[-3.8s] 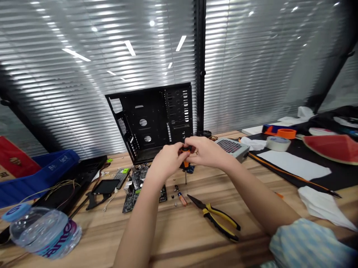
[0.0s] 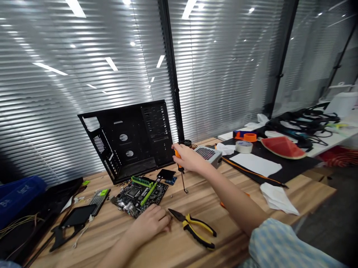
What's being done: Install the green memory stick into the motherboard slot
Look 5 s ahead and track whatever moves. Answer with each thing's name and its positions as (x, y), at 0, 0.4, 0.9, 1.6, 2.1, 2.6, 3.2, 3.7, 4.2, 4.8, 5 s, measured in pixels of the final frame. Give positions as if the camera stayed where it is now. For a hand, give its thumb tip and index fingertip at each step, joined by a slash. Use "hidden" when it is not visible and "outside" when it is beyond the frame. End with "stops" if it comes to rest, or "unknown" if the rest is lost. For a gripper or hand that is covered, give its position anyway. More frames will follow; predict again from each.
orange and black screwdriver: (180, 164) (180, 165) (164, 176) (159, 193) (169, 181) (165, 182) (158, 186) (169, 173) (175, 163) stops
left hand: (171, 228)/(167, 221) (171, 226)/(167, 222) (130, 196)/(132, 203) (107, 205)/(100, 215) (108, 208)/(101, 215) (112, 206)/(101, 213) outside/(207, 228) outside/(207, 251) outside/(208, 246) (133, 207)/(132, 209) (138, 206)/(138, 205)
right hand: (175, 157)/(172, 150) (174, 157)/(171, 150) (160, 168)/(160, 162) (154, 186)/(153, 179) (165, 173)/(163, 169) (162, 175)/(160, 170) (155, 180)/(155, 174) (165, 168)/(164, 164) (172, 159)/(170, 155) (173, 161)/(170, 156) (174, 163)/(171, 158)

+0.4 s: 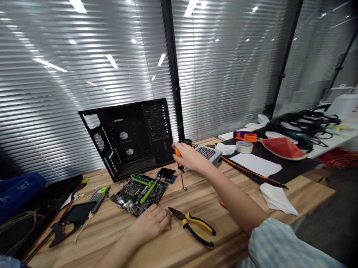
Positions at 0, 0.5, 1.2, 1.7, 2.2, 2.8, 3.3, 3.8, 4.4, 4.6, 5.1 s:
orange and black screwdriver: (180, 163) (164, 174) (159, 191) (169, 179) (165, 180) (158, 184) (169, 171) (175, 162) (175, 157) (174, 159) (177, 168)
left hand: (171, 223)/(167, 220) (130, 193)/(132, 201) (107, 202)/(100, 211) (108, 205)/(100, 212) (111, 203)/(101, 210) (214, 267)/(207, 226) (212, 267)/(206, 249) (205, 266)/(207, 243) (133, 205)/(132, 206) (138, 203)/(138, 203) (113, 221)/(116, 212)
right hand: (174, 155)/(172, 148) (161, 166)/(160, 160) (155, 184)/(153, 177) (166, 171)/(163, 167) (162, 173)/(161, 168) (156, 178)/(156, 172) (166, 166)/(164, 162) (172, 157)/(170, 153) (173, 159)/(171, 154) (174, 162)/(172, 156) (181, 176)/(176, 174)

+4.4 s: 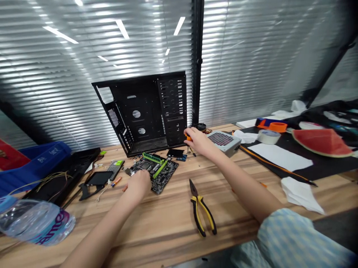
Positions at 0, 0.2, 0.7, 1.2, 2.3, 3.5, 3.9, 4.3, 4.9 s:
orange and black screwdriver: (189, 139) (188, 141) (189, 150) (190, 158) (197, 165) stops
black and green motherboard: (154, 171) (153, 170) (152, 171) (152, 171) (152, 171) (153, 177) (156, 184) (156, 185) (159, 183)
left hand: (145, 178)/(144, 179) (150, 178)/(149, 177) (128, 189)/(129, 182) (116, 190)/(118, 187) (118, 177)/(121, 176) (125, 181)/(127, 181) (127, 189)/(129, 196) (128, 194)/(129, 200) (127, 191)/(130, 196)
right hand: (186, 141)/(184, 135) (186, 144)/(184, 138) (192, 158)/(187, 156) (196, 165)/(192, 162) (172, 182)/(168, 180) (173, 191)/(177, 191) (179, 197)/(184, 196) (182, 197)/(185, 193) (200, 199)/(201, 193)

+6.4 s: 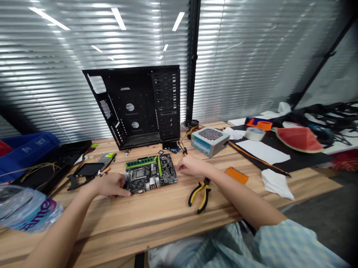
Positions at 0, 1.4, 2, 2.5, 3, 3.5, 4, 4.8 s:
black and green motherboard: (151, 173) (149, 160) (147, 156) (146, 156) (147, 156) (147, 158) (148, 161) (149, 163)
left hand: (131, 195)/(120, 189) (127, 163)/(121, 169) (127, 157)/(122, 166) (126, 156)/(123, 165) (127, 156)/(123, 165) (127, 159)/(122, 168) (128, 165)/(121, 173) (129, 170)/(121, 176)
right hand: (182, 171)/(179, 174) (179, 175)/(177, 175) (145, 183)/(146, 185) (149, 178)/(146, 178) (185, 167)/(189, 169) (186, 143)/(184, 144) (179, 140)/(178, 138) (166, 148)/(164, 149)

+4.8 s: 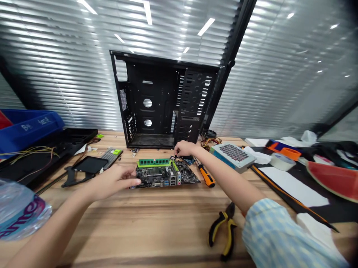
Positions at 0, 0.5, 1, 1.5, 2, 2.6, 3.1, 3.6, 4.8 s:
black and green motherboard: (164, 173) (164, 176) (166, 176) (166, 176) (166, 176) (166, 172) (167, 176) (168, 179) (167, 183)
left hand: (141, 180)/(129, 184) (141, 184)/(130, 187) (142, 186)/(130, 188) (142, 186)/(132, 187) (141, 185)/(132, 187) (142, 177)/(130, 184) (142, 185)/(131, 189) (138, 194)/(129, 194) (140, 205)/(134, 197)
right hand: (179, 155)/(176, 155) (164, 148)/(162, 148) (171, 150)/(171, 146) (172, 152)/(172, 147) (170, 149)/(170, 147) (188, 202)/(191, 208) (187, 152)/(190, 154) (141, 153)/(141, 153) (131, 153)/(132, 151)

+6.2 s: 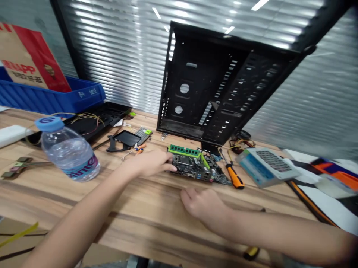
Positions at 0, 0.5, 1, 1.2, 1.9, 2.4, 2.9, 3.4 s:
black and green motherboard: (197, 167) (194, 167) (190, 172) (190, 172) (185, 170) stops
left hand: (175, 168)/(167, 169) (174, 171)/(165, 170) (167, 183)/(162, 177) (166, 184)/(162, 177) (170, 148)/(165, 150) (167, 150)/(167, 150) (165, 152)/(166, 150) (165, 151)/(163, 151)

